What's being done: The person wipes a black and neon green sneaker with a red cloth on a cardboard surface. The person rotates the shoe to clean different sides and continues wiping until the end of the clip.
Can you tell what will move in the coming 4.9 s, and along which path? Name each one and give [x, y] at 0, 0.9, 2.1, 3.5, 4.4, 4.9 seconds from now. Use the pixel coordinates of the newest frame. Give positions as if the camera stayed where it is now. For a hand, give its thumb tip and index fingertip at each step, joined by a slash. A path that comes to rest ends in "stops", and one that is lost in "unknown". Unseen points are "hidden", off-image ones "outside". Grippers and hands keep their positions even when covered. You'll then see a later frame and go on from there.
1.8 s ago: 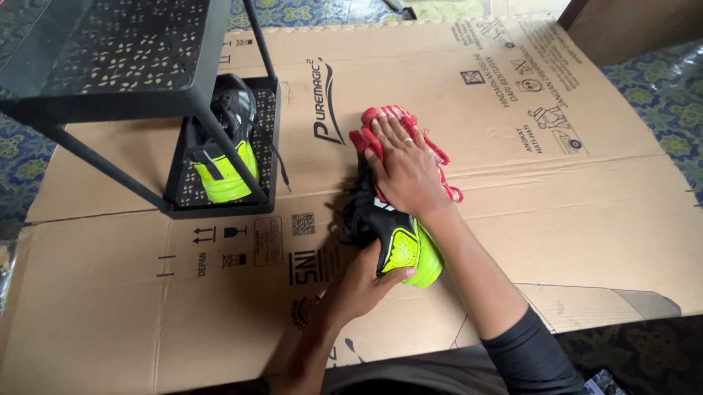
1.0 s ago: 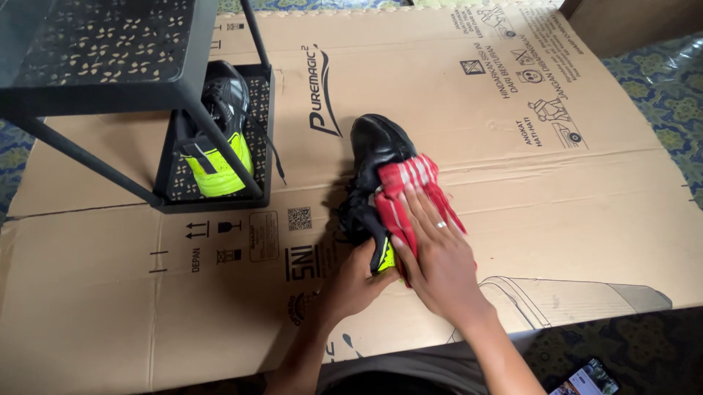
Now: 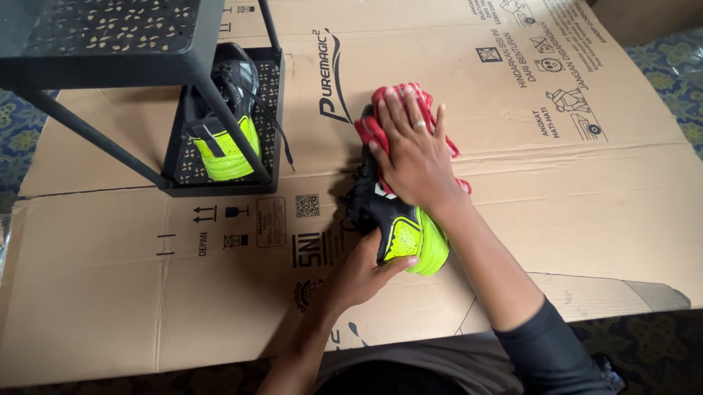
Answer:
black and neon green sneaker: [390, 204] [387, 176] [383, 206] [390, 201] [384, 199] [380, 182]
red striped cloth: [404, 121] [421, 213] [393, 127] [397, 116] [401, 130] [417, 184]
left hand: [416, 261]/[403, 224] [392, 261]/[394, 227] [413, 262]/[404, 233] [418, 263]/[403, 229] [419, 263]/[399, 230] [409, 267]/[399, 231]
right hand: [372, 145]/[380, 98] [407, 256]/[407, 216] [373, 155]/[378, 111] [380, 147]/[382, 110] [385, 176]/[390, 133] [406, 233]/[410, 188]

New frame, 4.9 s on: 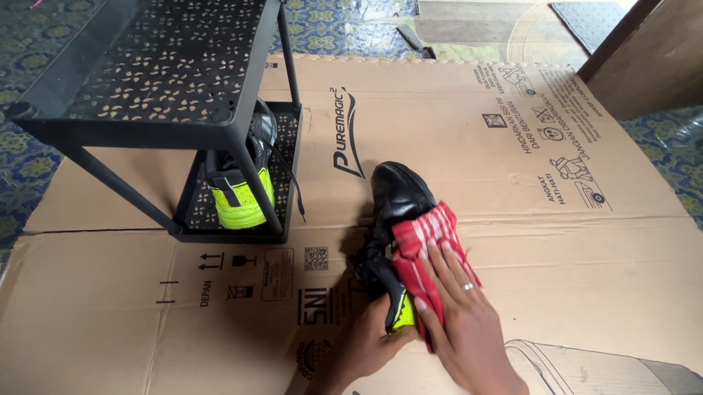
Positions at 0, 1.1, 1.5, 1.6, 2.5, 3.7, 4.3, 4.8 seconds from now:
black and neon green sneaker: [390, 241] [401, 253] [393, 259] [390, 258] [389, 238] [403, 249] [381, 247] [390, 236]
red striped cloth: [431, 250] [394, 173] [400, 186] [406, 198] [426, 263] [378, 175] [416, 234] [429, 269]
right hand: [418, 300]/[423, 254] [375, 185]/[381, 153] [383, 223]/[386, 183] [390, 240]/[390, 201] [404, 307]/[413, 256] [366, 169]/[369, 154] [410, 287]/[418, 240] [408, 329]/[419, 278]

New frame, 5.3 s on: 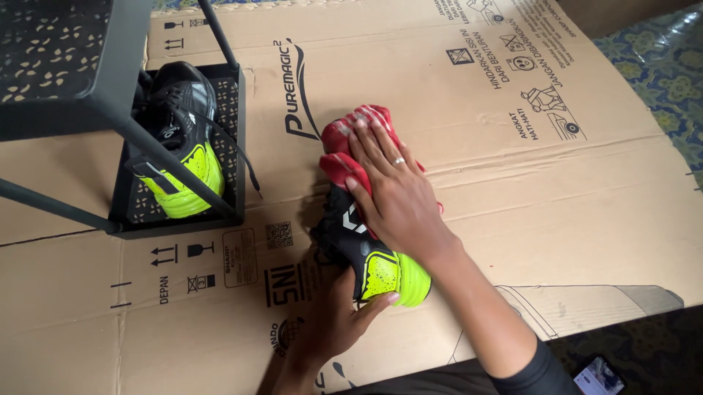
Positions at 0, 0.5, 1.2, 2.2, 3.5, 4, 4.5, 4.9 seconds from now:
black and neon green sneaker: [362, 228] [343, 168] [341, 149] [346, 176] [373, 231] [365, 233] [362, 195] [359, 211]
red striped cloth: [360, 148] [393, 199] [397, 189] [401, 203] [369, 129] [378, 159] [401, 235] [383, 189]
left hand: [396, 296]/[373, 256] [383, 297]/[371, 268] [389, 299]/[381, 274] [391, 298]/[384, 274] [414, 296]/[389, 267] [411, 295]/[389, 270] [394, 295]/[386, 261] [405, 296]/[379, 260]
right hand: [348, 182]/[351, 133] [368, 261]/[376, 207] [356, 237]/[368, 184] [379, 266]/[389, 203] [347, 157]/[343, 110] [358, 214]/[355, 165] [389, 303]/[391, 245] [372, 236]/[372, 182]

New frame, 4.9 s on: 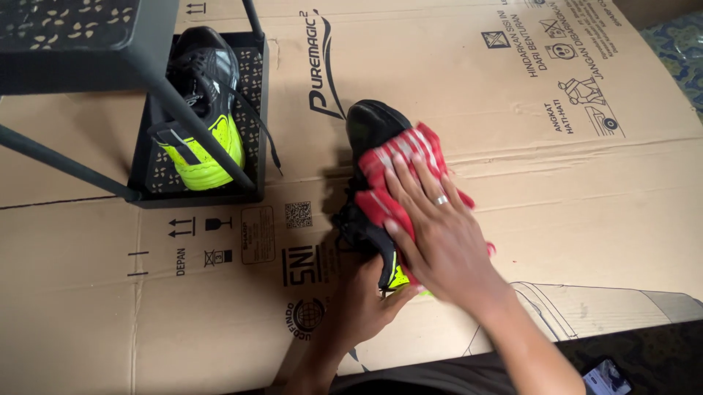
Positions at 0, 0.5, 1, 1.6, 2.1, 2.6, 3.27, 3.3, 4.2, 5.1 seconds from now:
black and neon green sneaker: [371, 200] [387, 208] [400, 189] [423, 208] [423, 208] [423, 208] [423, 208] [423, 208] [423, 208] [418, 196]
red striped cloth: [402, 176] [382, 116] [443, 106] [458, 109] [408, 99] [424, 119] [422, 118] [421, 117] [420, 119] [402, 148]
left hand: [418, 287]/[392, 250] [425, 285]/[398, 246] [441, 270]/[412, 233] [481, 237]/[432, 138] [386, 121]/[404, 76] [435, 116]/[429, 109] [429, 151]/[437, 109] [426, 151]/[435, 108] [411, 159]/[437, 115] [402, 175]/[415, 150]
right hand: [388, 224]/[390, 168] [371, 134]/[372, 91] [476, 86]/[460, 98] [527, 103]/[470, 67] [579, 285]/[523, 225] outside [608, 379]/[629, 365] [608, 378]/[629, 364] [639, 348]/[649, 324] [409, 262]/[484, 204]

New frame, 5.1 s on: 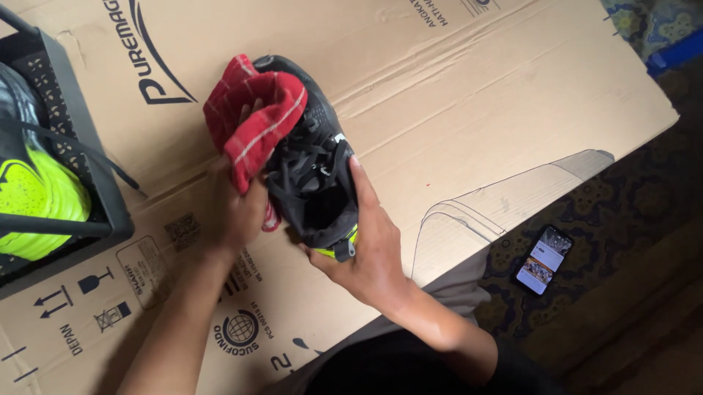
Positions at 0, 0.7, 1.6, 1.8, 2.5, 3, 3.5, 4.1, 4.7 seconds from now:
black and neon green sneaker: [308, 162] [326, 165] [330, 159] [331, 158] [328, 161] [333, 155] [323, 161] [329, 155] [372, 143]
red striped cloth: [253, 118] [267, 62] [270, 63] [266, 73] [272, 89] [280, 68] [244, 98] [273, 65] [268, 130]
left hand: [266, 151]/[271, 115] [314, 48]/[314, 63] [294, 75]/[287, 35] [298, 110]/[285, 52] [299, 119]/[301, 75] [319, 40]/[306, 53] [255, 88]/[259, 95] [299, 25]/[299, 71] [307, 160]/[281, 109]
right hand: [306, 246]/[359, 159] [314, 250]/[368, 164] [318, 251]/[381, 166] [319, 249]/[384, 165] [318, 251]/[375, 167] [319, 249]/[380, 163] [322, 249]/[377, 164] [321, 247]/[379, 162] [349, 228]/[413, 142]

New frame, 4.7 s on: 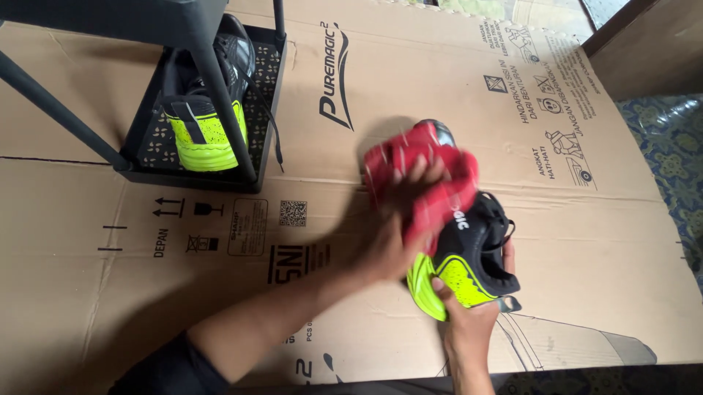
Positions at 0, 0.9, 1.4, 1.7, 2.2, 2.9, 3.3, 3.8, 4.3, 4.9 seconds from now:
black and neon green sneaker: [461, 228] [468, 221] [475, 198] [484, 232] [486, 228] [479, 226] [476, 228] [478, 194] [479, 232] [463, 203]
red striped cloth: [423, 181] [435, 141] [463, 256] [444, 191] [439, 209] [439, 189] [443, 149] [464, 255] [445, 158] [462, 266]
left hand: [437, 214]/[443, 172] [445, 179]/[462, 124] [462, 322]/[490, 264] [431, 267]/[465, 195] [453, 269]/[462, 210] [450, 220]/[459, 175] [453, 184]/[476, 138] [462, 319]/[509, 273] [452, 200]/[489, 156] [450, 331]/[509, 293]
right hand: [432, 282]/[507, 242] [454, 283]/[507, 241] [482, 282]/[494, 252] [468, 283]/[489, 259] [472, 283]/[490, 261] [467, 284]/[486, 260] [461, 286]/[487, 259] [488, 276]/[498, 252] [461, 288]/[483, 261] [478, 292]/[485, 266]

